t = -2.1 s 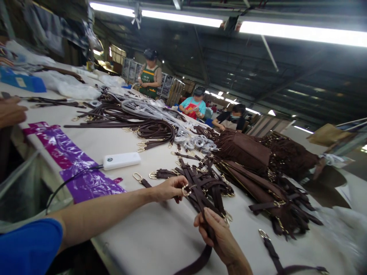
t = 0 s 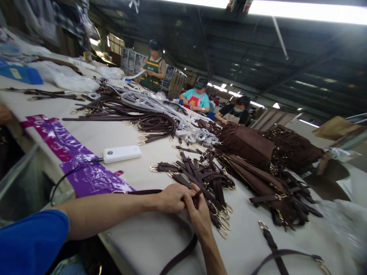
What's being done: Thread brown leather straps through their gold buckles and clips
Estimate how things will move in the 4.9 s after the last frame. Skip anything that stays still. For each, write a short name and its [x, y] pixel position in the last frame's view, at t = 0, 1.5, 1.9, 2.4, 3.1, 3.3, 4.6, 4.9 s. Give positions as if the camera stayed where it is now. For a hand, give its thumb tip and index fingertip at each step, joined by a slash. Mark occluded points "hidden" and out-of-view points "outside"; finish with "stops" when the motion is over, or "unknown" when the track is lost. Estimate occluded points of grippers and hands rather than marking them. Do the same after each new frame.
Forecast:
long brown leather strap: [190, 247] [171, 229] [171, 228] [171, 225] [170, 226] [170, 225] [169, 231] [167, 232]
short brown strap with gold buckle: [146, 192] [142, 189] [173, 204] [141, 187] [142, 186] [143, 185] [178, 201] [135, 188]
left hand: [190, 206]/[196, 207] [186, 212]/[188, 215] [190, 210]/[195, 211] [190, 202]/[195, 203] [186, 199]/[192, 199] [186, 196]/[191, 196] [188, 212]/[192, 207] [184, 207]/[190, 198]
right hand: [190, 193]/[192, 185] [202, 197]/[199, 200] [202, 195]/[199, 196] [203, 193]/[200, 194] [199, 191]/[197, 192] [197, 191]/[196, 191] [193, 200]/[190, 209] [208, 195]/[207, 205]

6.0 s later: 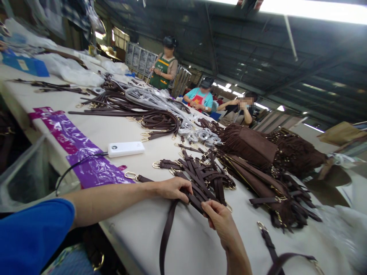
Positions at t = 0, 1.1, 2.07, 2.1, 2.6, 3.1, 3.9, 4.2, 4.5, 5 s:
long brown leather strap: [169, 224] [164, 223] [163, 222] [163, 222] [163, 222] [159, 224] [163, 223] stops
short brown strap with gold buckle: [147, 180] [145, 177] [182, 181] [182, 181] [183, 183] [181, 186] [184, 183] stops
left hand: [188, 205]/[192, 198] [190, 199]/[195, 194] [190, 195]/[190, 187] [189, 196]/[190, 187] [190, 198]/[190, 188] [188, 199]/[188, 191] [191, 197]/[191, 189] [190, 196]/[191, 189] [192, 197]/[192, 189] [193, 198]/[192, 191]
right hand: [202, 202]/[204, 213] [195, 196]/[194, 205] stops

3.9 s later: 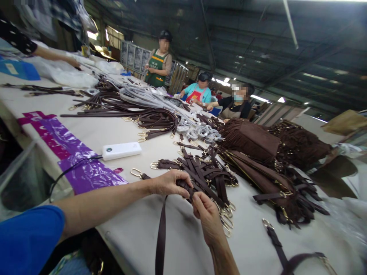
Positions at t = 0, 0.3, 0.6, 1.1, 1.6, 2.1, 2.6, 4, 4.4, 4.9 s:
long brown leather strap: [162, 228] [163, 228] [162, 229] [161, 229] [162, 229] [164, 227] [168, 225] [165, 221] [164, 222] [163, 227]
short brown strap with gold buckle: [183, 184] [182, 184] [183, 185] [183, 186] [182, 185] [183, 183] [184, 186] [157, 169] [156, 171] [152, 173]
left hand: [190, 199]/[191, 190] [190, 198]/[191, 189] [192, 199]/[192, 190] [193, 201]/[192, 192] [190, 200]/[191, 193] [189, 192]/[192, 186] [189, 198]/[193, 193] [185, 195]/[182, 192] [183, 195]/[177, 194] [189, 197]/[180, 194]
right hand: [194, 194]/[194, 206] [195, 194]/[194, 204] [195, 196]/[194, 205] [195, 196]/[194, 205] [194, 195]/[192, 204] [199, 197]/[198, 198] [195, 199]/[197, 190] [188, 195]/[189, 183] [185, 196]/[185, 183] [187, 199]/[187, 196]

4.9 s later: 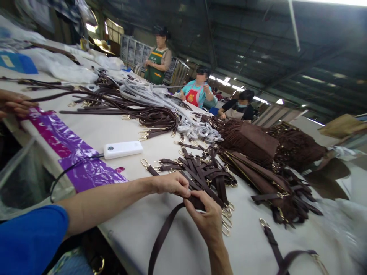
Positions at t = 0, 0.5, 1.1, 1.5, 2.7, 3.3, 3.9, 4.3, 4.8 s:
long brown leather strap: [165, 227] [180, 225] [206, 235] [197, 239] [197, 241] [195, 239] [190, 239] [185, 237] [182, 235]
short brown strap with gold buckle: [155, 173] [180, 189] [190, 190] [191, 192] [194, 192] [195, 193] [193, 192] stops
left hand: [192, 198]/[182, 195] [185, 182]/[178, 181] [181, 191]/[185, 183] [185, 192]/[186, 188] [191, 196]/[195, 192] [192, 196]/[195, 191] [190, 195]/[195, 190] [190, 193]/[195, 188] [191, 196]/[192, 189]
right hand: [189, 199]/[189, 196] [202, 202]/[203, 199] [214, 205]/[216, 203] [202, 200]/[200, 194] [207, 199]/[201, 193] [205, 198]/[198, 195] [201, 198]/[196, 198] [199, 196]/[196, 197] [196, 196]/[194, 197]

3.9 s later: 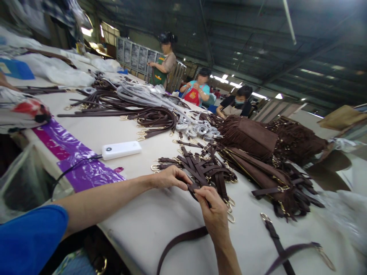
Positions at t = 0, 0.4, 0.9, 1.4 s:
long brown leather strap: [189, 235] [184, 234] [181, 231] [182, 235]

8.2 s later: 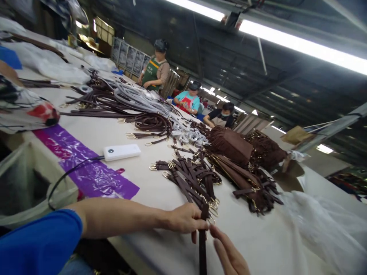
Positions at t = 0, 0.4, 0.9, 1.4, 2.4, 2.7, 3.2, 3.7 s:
long brown leather strap: [202, 244] [200, 252] [270, 250] [218, 218] [213, 229] [209, 223] [194, 209] [198, 224]
short brown strap with gold buckle: [185, 192] [185, 192] [190, 199] [186, 201] [181, 213] [175, 215] [166, 198] [175, 207]
left hand: [208, 228]/[205, 237] [200, 238]/[199, 242] [180, 175]/[178, 175] [180, 171]/[180, 171] [201, 192]/[206, 179] [199, 196]/[203, 175] [193, 174]/[195, 163] [201, 213]/[205, 216]

